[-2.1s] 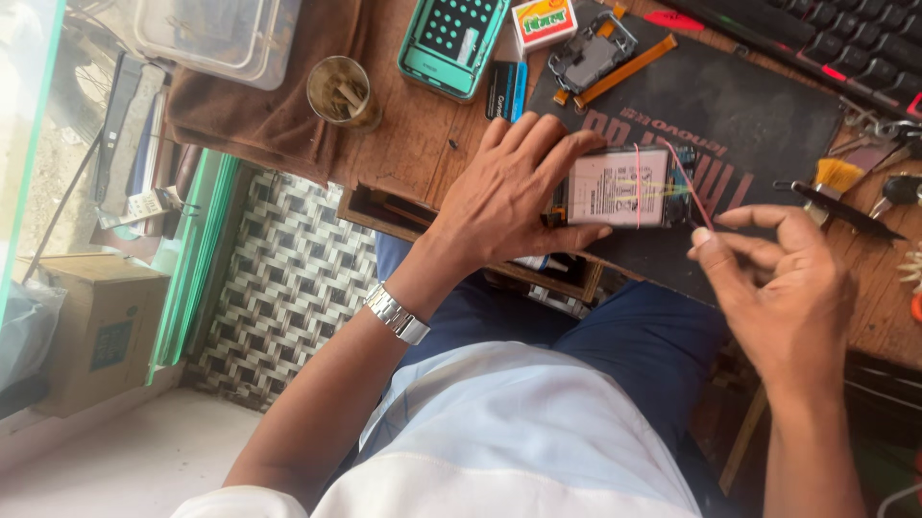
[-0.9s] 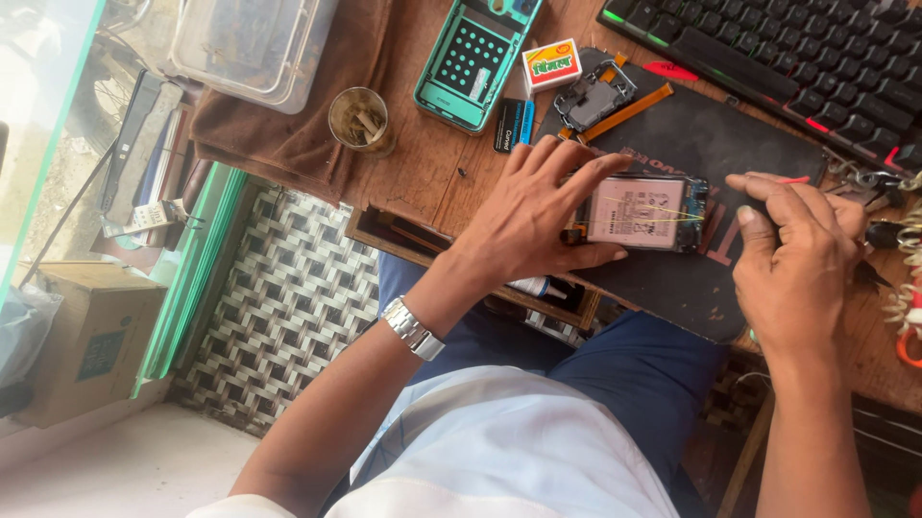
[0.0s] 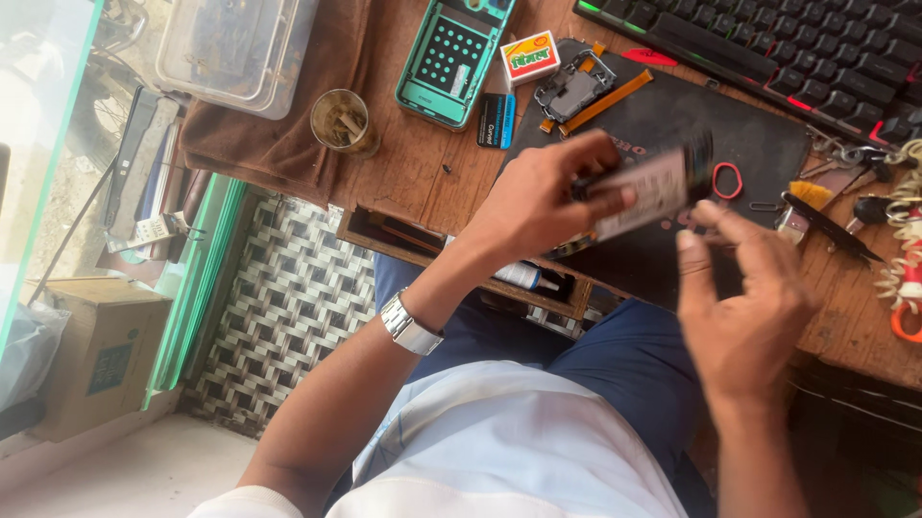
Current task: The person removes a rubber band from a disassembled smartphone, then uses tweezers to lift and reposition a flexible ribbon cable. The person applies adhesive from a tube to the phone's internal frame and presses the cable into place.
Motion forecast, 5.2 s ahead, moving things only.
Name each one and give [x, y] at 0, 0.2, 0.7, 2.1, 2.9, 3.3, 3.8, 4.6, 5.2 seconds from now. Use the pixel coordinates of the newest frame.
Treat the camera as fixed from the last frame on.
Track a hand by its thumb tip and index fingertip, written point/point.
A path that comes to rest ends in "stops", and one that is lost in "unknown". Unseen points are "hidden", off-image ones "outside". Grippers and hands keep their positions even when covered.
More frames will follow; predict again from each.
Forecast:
disassembled smartphone: [634, 197] [614, 181] [610, 127] [600, 131] [581, 107] [584, 123] [618, 131] [599, 130] [591, 126]
yellow rubber band: [573, 245] [580, 246] [588, 200] [582, 210] [576, 253] [722, 201] [727, 182] [735, 151] [735, 151]
yellow rubber band: [655, 187] [627, 153] [614, 102] [604, 102] [580, 89] [585, 106] [621, 106] [603, 113] [597, 124]
left hand: [630, 199]/[608, 171] [602, 192]/[584, 171] [599, 148]/[574, 121] [591, 148]/[563, 122] [571, 116]/[547, 108] [574, 137]/[551, 120] [608, 153]/[580, 91] [609, 158]/[569, 105] [601, 150]/[563, 96]
right hand: [684, 236]/[700, 218] [634, 262]/[649, 245] [606, 199]/[609, 185] [582, 225]/[603, 209] [574, 241]/[593, 243] [715, 194]/[733, 197] [745, 155]/[756, 134] [631, 189]/[637, 182] [627, 202]/[633, 198]

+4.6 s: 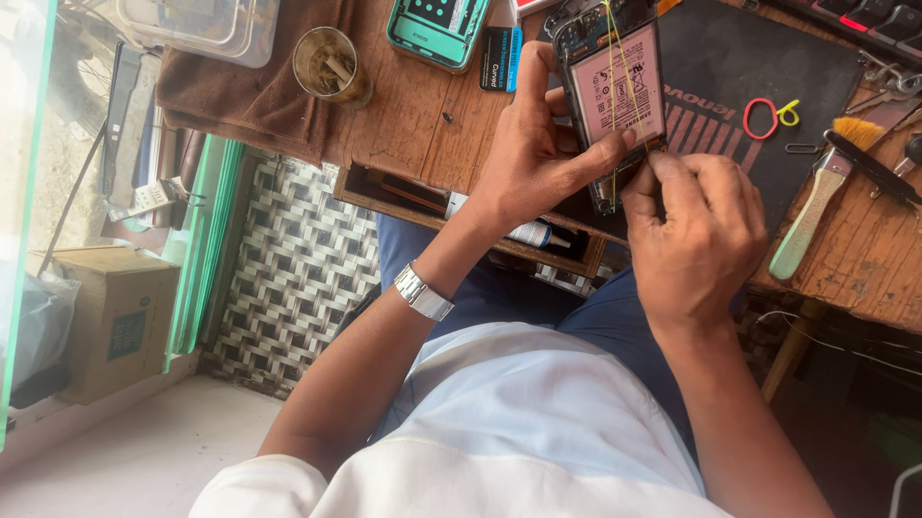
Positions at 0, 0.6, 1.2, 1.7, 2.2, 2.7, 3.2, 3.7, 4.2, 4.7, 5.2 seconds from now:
disassembled smartphone: [614, 101] [604, 95] [597, 93] [630, 148] [642, 168] [646, 166] [652, 168] [638, 173] [627, 111] [626, 129] [626, 133]
yellow rubber band: [619, 79] [612, 91] [620, 84] [710, 89] [720, 123] [713, 101] [742, 102] [641, 118] [561, 171] [663, 141] [773, 109]
left hand: [625, 136]/[578, 69] [616, 125]/[570, 58] [607, 124]/[560, 60] [610, 170]/[607, 97] [622, 192]/[644, 98] [634, 173]/[649, 99] [628, 175]/[647, 101] [640, 164]/[638, 82] [602, 199]/[644, 52] [631, 143]/[652, 70] [621, 146]/[616, 21]
right hand: [649, 171]/[657, 163] [643, 188]/[651, 182] [662, 187]/[707, 178] [730, 127]/[740, 139] [777, 96]/[768, 98] [747, 109]/[816, 40] [815, 91]/[849, 83] [645, 71]/[671, 66] [571, 161]/[589, 192] [768, 131]/[807, 90] [768, 89]/[792, 42]

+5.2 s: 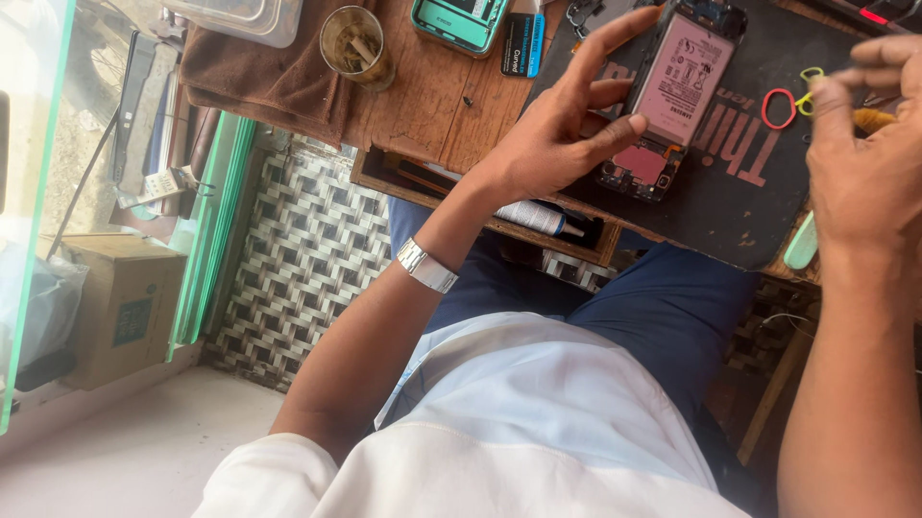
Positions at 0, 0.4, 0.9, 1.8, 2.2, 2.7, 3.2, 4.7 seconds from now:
disassembled smartphone: [674, 98] [686, 81] [679, 116] [661, 151] [688, 147] [704, 147] stops
long orange ribbon cable: [646, 19] [646, 19] [646, 19] [646, 19] [646, 19] [646, 19] [681, 15] [742, 135]
left hand: [668, 112]/outside [670, 119]/outside [596, 123]/[578, 92] [604, 220]/[581, 205] [647, 246]/[628, 221] [641, 164]/[624, 129] [607, 102]/[595, 80] [715, 164]/[761, 112]
right hand: [822, 53]/[852, 1] [831, 102]/[843, 76] [769, 155]/[791, 111] [713, 50]/[713, 42] [720, 52]/[714, 34] unknown

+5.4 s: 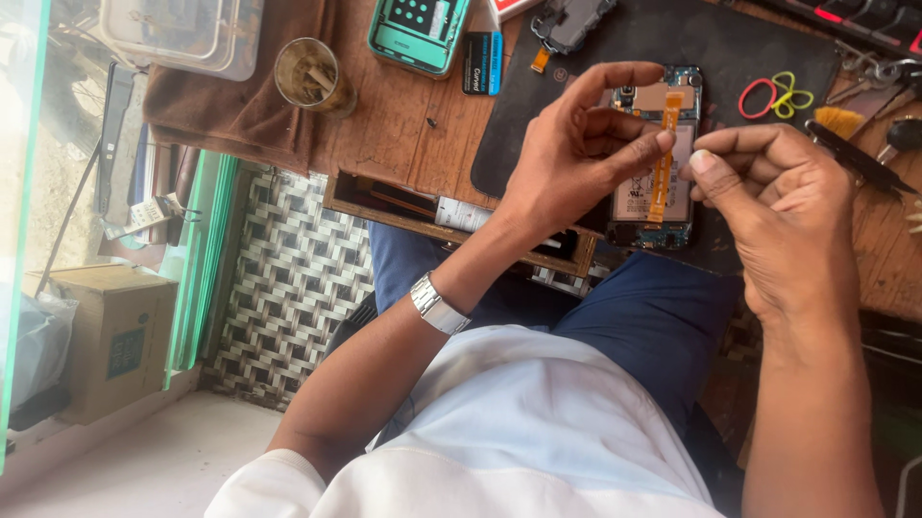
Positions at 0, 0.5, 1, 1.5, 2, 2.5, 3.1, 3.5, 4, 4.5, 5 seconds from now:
long orange ribbon cable: [664, 158] [667, 155] [669, 156] [667, 150] [723, 144] [725, 141] [731, 142] [726, 163] [679, 172] stops
left hand: [666, 144]/[655, 73] [665, 143]/[655, 68] [667, 144]/[658, 68] [664, 147]/[656, 60] [646, 166]/[662, 131] [642, 173]/[658, 139] [652, 199]/[664, 158] [627, 171]/[647, 131] [656, 197]/[672, 140] [665, 213]/[681, 160] [660, 210]/[677, 159]
right hand: [696, 160]/[702, 145] [687, 162]/[693, 148] [690, 166]/[695, 154] [665, 205]/[687, 181] [793, 145]/[816, 129] [807, 148]/[824, 136] [816, 123]/[826, 118] [765, 96]/[781, 93] [683, 108]/[693, 93] [680, 110]/[698, 96] [701, 123]/[718, 110]

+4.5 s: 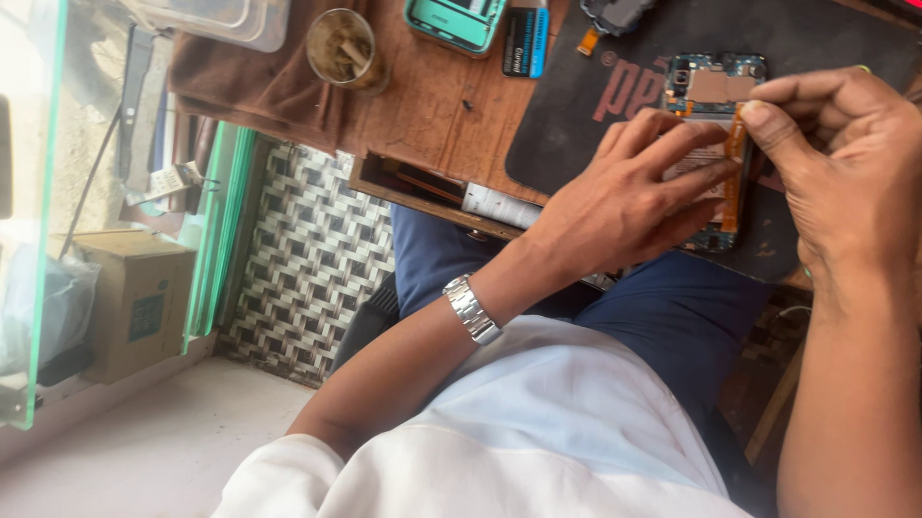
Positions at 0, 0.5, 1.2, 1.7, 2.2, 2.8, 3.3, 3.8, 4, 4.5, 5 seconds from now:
disassembled smartphone: [709, 151] [706, 148] [705, 146] [697, 147] [687, 146] [682, 146] [677, 148] [670, 153] [673, 150] [678, 150] [671, 158]
long orange ribbon cable: [735, 170] [729, 166] [730, 168] [723, 168] [707, 167] [703, 167] [695, 170] [687, 172] [689, 172] [698, 175] [688, 183]
left hand: [716, 215]/[739, 160] [711, 211]/[735, 159] [706, 212]/[735, 158] [697, 215]/[723, 161] [685, 212]/[708, 158] [684, 211]/[704, 156] [678, 212]/[698, 165] [671, 211]/[690, 158] [673, 210]/[691, 157] [676, 210]/[697, 157] [673, 215]/[692, 163]
right hand: [745, 106]/[767, 93] [767, 122]/[788, 108] [761, 140]/[762, 122] [753, 138]/[740, 117] [728, 132]/[719, 116] [733, 143]/[716, 117] [726, 175]/[716, 137] [738, 159]/[718, 125] [734, 160]/[706, 132] [752, 169]/[710, 133] [715, 157]/[696, 124]

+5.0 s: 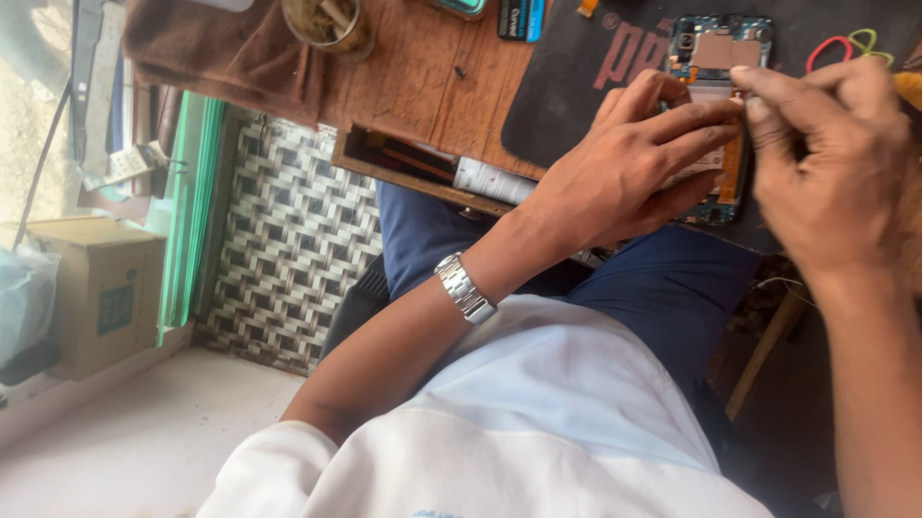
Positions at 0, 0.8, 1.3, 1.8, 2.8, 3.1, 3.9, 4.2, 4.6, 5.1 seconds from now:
disassembled smartphone: [710, 119] [719, 111] [721, 111] [721, 112] [725, 111] [727, 118] [742, 128] [741, 127] [722, 118] [717, 105]
long orange ribbon cable: [732, 147] [746, 133] [747, 134] [747, 132] [747, 141] [756, 135] [770, 142] [770, 139] [752, 135] [743, 145]
left hand: [712, 184]/[736, 125] [721, 176]/[749, 117] [720, 178]/[744, 123] [724, 179]/[747, 123] [718, 178]/[746, 128] [728, 166]/[757, 113] [704, 140]/[763, 74] [705, 141]/[759, 79] [735, 167]/[746, 116] [726, 166]/[733, 113]
right hand: [765, 116]/[745, 79] [772, 99]/[755, 71] [771, 87]/[756, 61] [776, 85]/[756, 59] [777, 96]/[752, 70] [839, 71]/[831, 43] [766, 208]/[784, 192] [771, 203]/[789, 181] [798, 89]/[794, 66] [768, 73]/[773, 60]

